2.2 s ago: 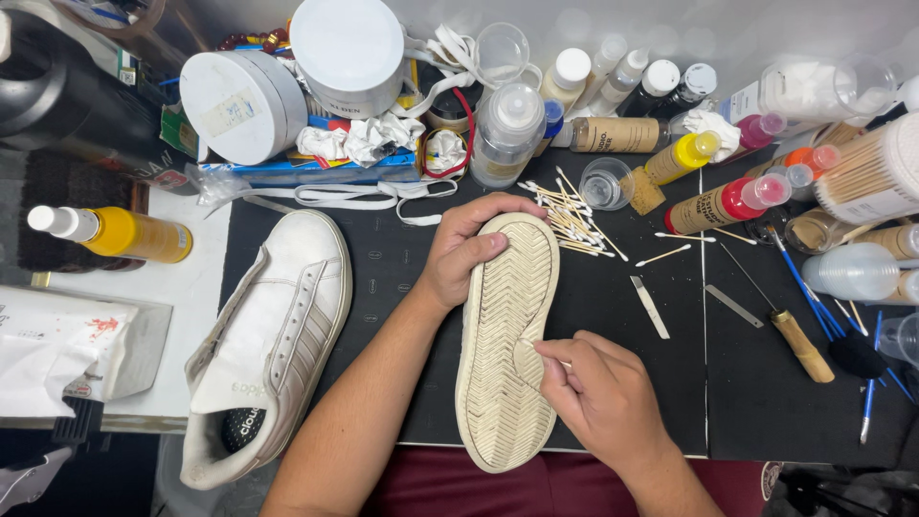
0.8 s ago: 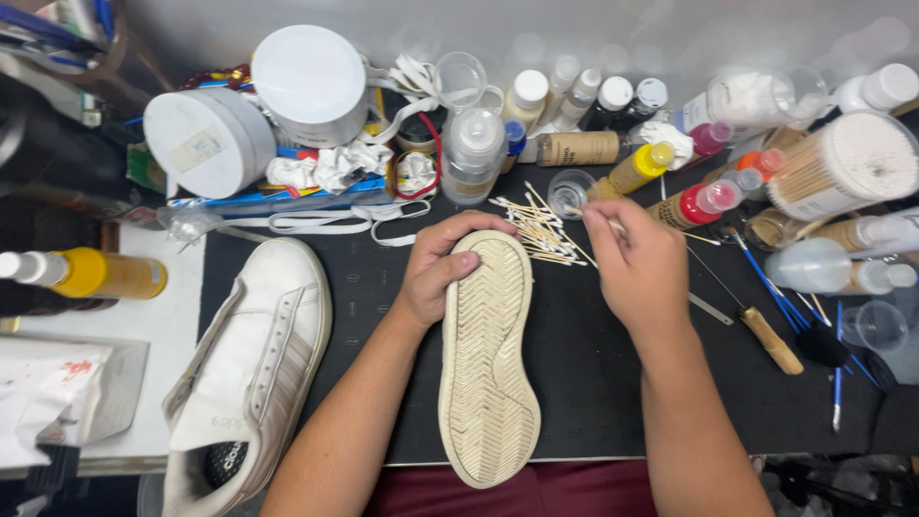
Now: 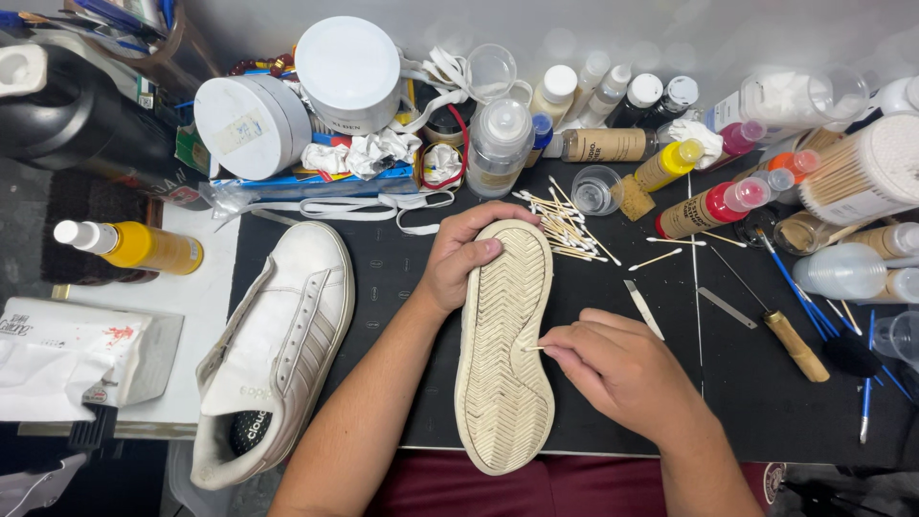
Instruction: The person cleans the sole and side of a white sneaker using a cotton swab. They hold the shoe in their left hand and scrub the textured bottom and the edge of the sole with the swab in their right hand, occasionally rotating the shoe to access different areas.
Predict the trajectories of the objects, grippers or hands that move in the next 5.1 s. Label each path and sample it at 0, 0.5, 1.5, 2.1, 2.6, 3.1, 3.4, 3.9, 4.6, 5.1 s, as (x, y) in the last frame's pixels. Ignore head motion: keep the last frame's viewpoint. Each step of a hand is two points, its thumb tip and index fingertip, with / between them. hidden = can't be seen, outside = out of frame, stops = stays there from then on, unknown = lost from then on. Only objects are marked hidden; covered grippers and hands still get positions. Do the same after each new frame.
wooden cotton swab: (553, 346) (550, 356) (550, 358) (615, 196) (633, 247) (556, 351) (554, 351) (545, 368) (551, 352) (613, 195)
left hand: (494, 245)/(530, 219) (501, 243)/(533, 218) (506, 269)/(528, 237) (501, 273)/(529, 238) (497, 271)/(528, 236) (492, 272)/(520, 237) (493, 272)/(521, 238) (493, 274)/(521, 237) (495, 276)/(524, 238) (497, 277)/(528, 240)
right hand: (551, 353)/(553, 339) (548, 364)/(550, 351) (538, 367)/(540, 353) (603, 190)/(612, 195) (612, 246)/(611, 244) (552, 361)/(555, 352) (549, 360)/(552, 354) (534, 374)/(539, 365) (547, 350)/(547, 339) (598, 194)/(603, 192)

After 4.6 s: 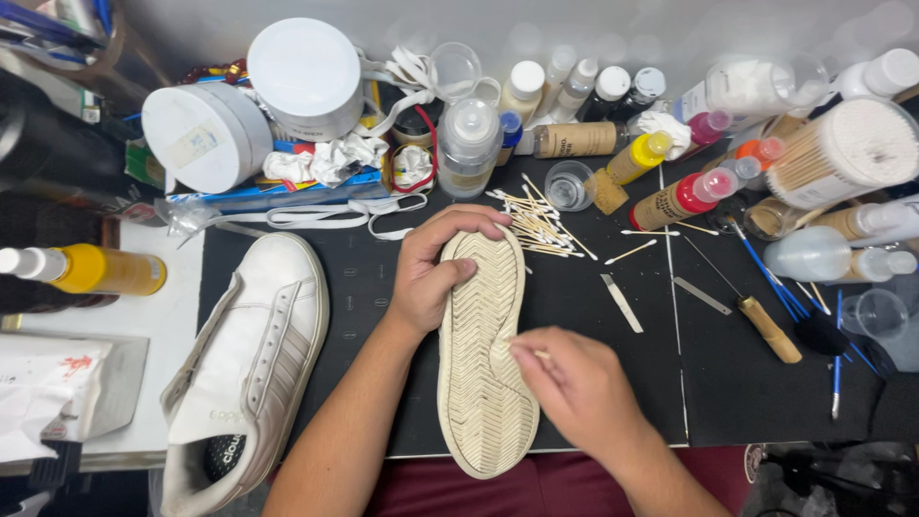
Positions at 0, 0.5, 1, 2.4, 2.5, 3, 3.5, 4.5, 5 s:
wooden cotton swab: (528, 349) (585, 186) (549, 344) (522, 374) (526, 378) (519, 368) (603, 260) (576, 309) (545, 358)
right hand: (525, 347)/(524, 336) (569, 185)/(574, 183) (543, 349)/(542, 340) (512, 377)/(516, 367) (516, 382)/(523, 373) (507, 373)/(511, 361) (590, 271)/(598, 263) (581, 314)/(586, 305) (546, 361)/(553, 354)

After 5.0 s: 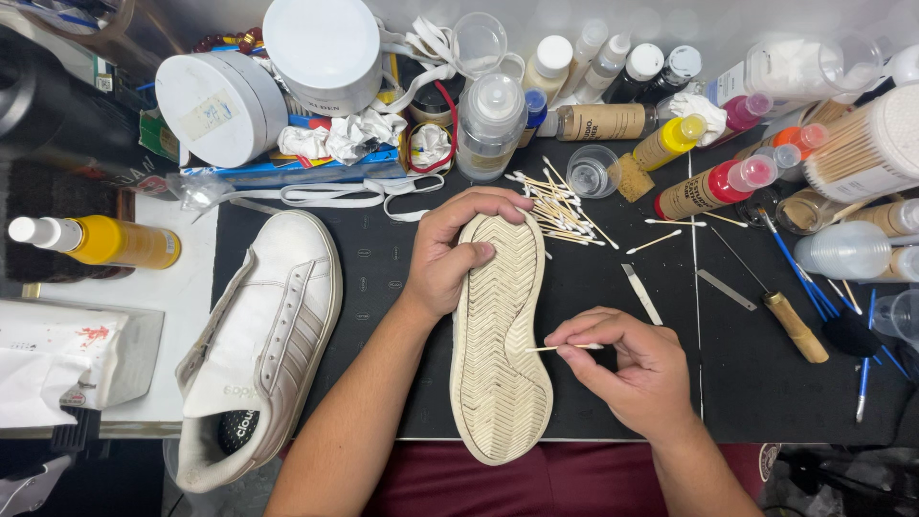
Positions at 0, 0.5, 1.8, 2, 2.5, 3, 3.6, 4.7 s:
wooden cotton swab: (563, 348) (562, 346) (544, 383) (537, 375) (622, 217) (624, 186) (554, 381) (609, 173)
left hand: (485, 258)/(516, 218) (485, 259)/(514, 220) (483, 256)/(512, 219) (486, 255)/(514, 218) (488, 254)/(516, 181) (493, 257)/(524, 198) stops
right hand: (564, 351)/(571, 344) (563, 350)/(575, 342) (526, 378)/(555, 388) (520, 372)/(549, 382) (620, 219)/(632, 221) (615, 182)/(624, 185) (540, 381)/(562, 382) (601, 175)/(611, 174)

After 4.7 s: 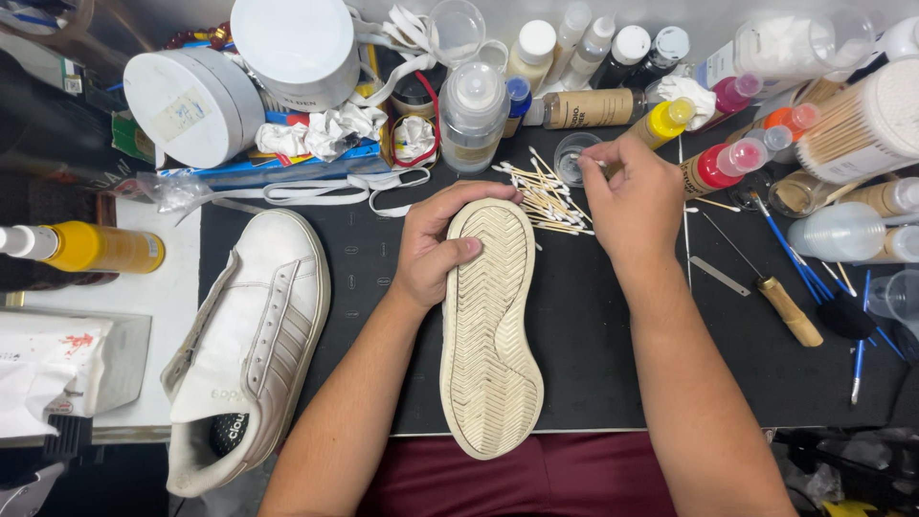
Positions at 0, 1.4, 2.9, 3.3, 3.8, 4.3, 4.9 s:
wooden cotton swab: (595, 159) (551, 350) (594, 162) (610, 244) (558, 348) (559, 344) (543, 355)
left hand: (477, 248)/(506, 189) (474, 251)/(505, 193) (473, 248)/(506, 187) (458, 243)/(495, 183) stops
right hand: (587, 162)/(596, 160) (550, 358)/(559, 348) (592, 162)/(600, 163) (609, 247)/(629, 247) (553, 354)/(566, 342) (551, 347)/(567, 339) (535, 359)/(550, 352)

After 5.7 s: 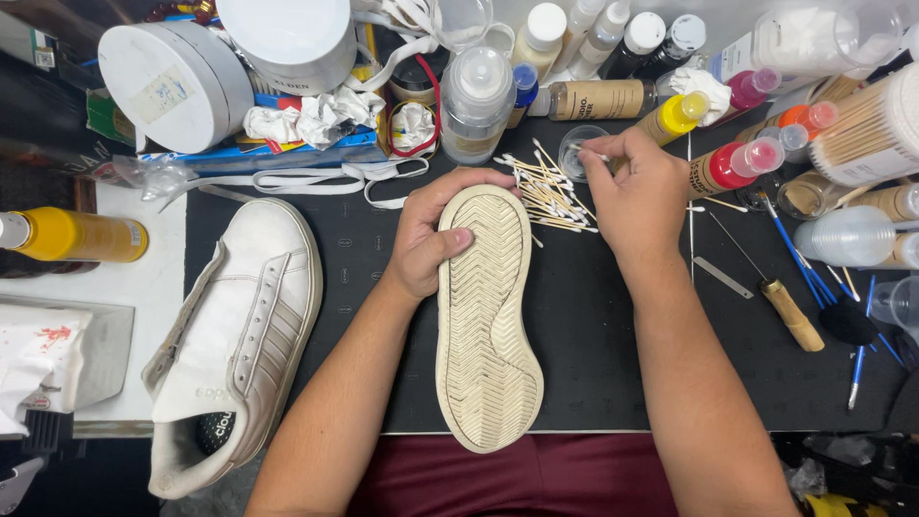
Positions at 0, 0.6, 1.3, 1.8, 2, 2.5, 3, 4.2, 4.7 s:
wooden cotton swab: (595, 154) (561, 352) (563, 346) (573, 355) (554, 362) (563, 358) (566, 365) (591, 326) (574, 378)
right hand: (587, 154)/(599, 153) (558, 355)/(574, 351) (556, 348)/(573, 344) (567, 355)/(585, 352) (550, 364)/(569, 362) (558, 360)/(577, 357) (560, 366)/(581, 364) (592, 329)/(607, 324) (569, 378)/(587, 377)

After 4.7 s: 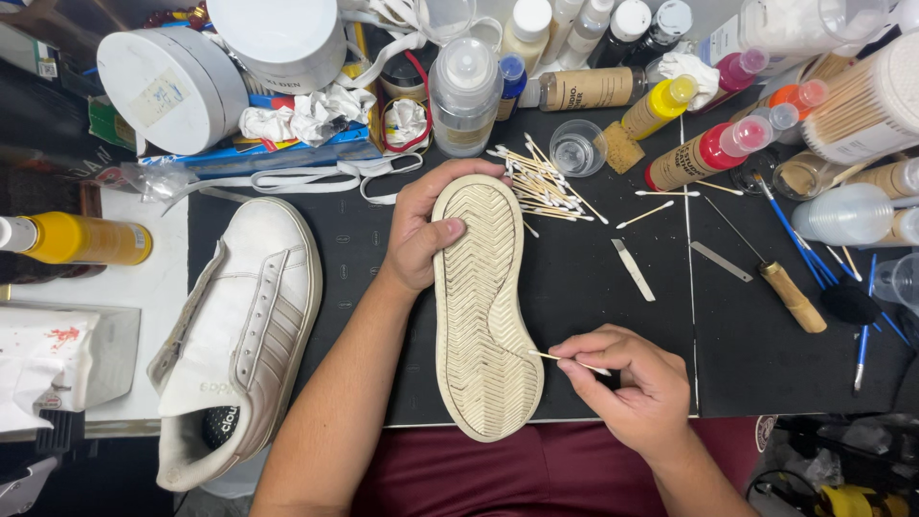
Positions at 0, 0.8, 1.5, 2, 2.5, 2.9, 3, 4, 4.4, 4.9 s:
white sneaker with cream herringbone sole: (485, 307) (484, 308) (484, 307) (485, 307) (478, 313) (479, 311) (464, 323) (479, 373) (499, 359) (436, 339)
wooden cotton swab: (570, 362) (563, 353) (566, 371) (559, 370) (632, 331) (617, 320) stops
left hand: (457, 227)/(494, 169) (457, 226)/(494, 168) (457, 226)/(494, 168) (458, 230)/(495, 169) (448, 227)/(488, 170) (437, 224)/(478, 174) (417, 240)/(449, 184) (391, 453)/(320, 388) (476, 444)/(373, 370) (466, 373)/(439, 275)
right hand: (565, 363)/(582, 361) (558, 355)/(575, 351) (564, 369)/(583, 369) (553, 369)/(574, 370) (630, 332)/(640, 330) (613, 335)/(625, 332) (609, 343)/(626, 328) (614, 348)/(551, 304) (593, 347)/(581, 297) (627, 293)/(625, 279)

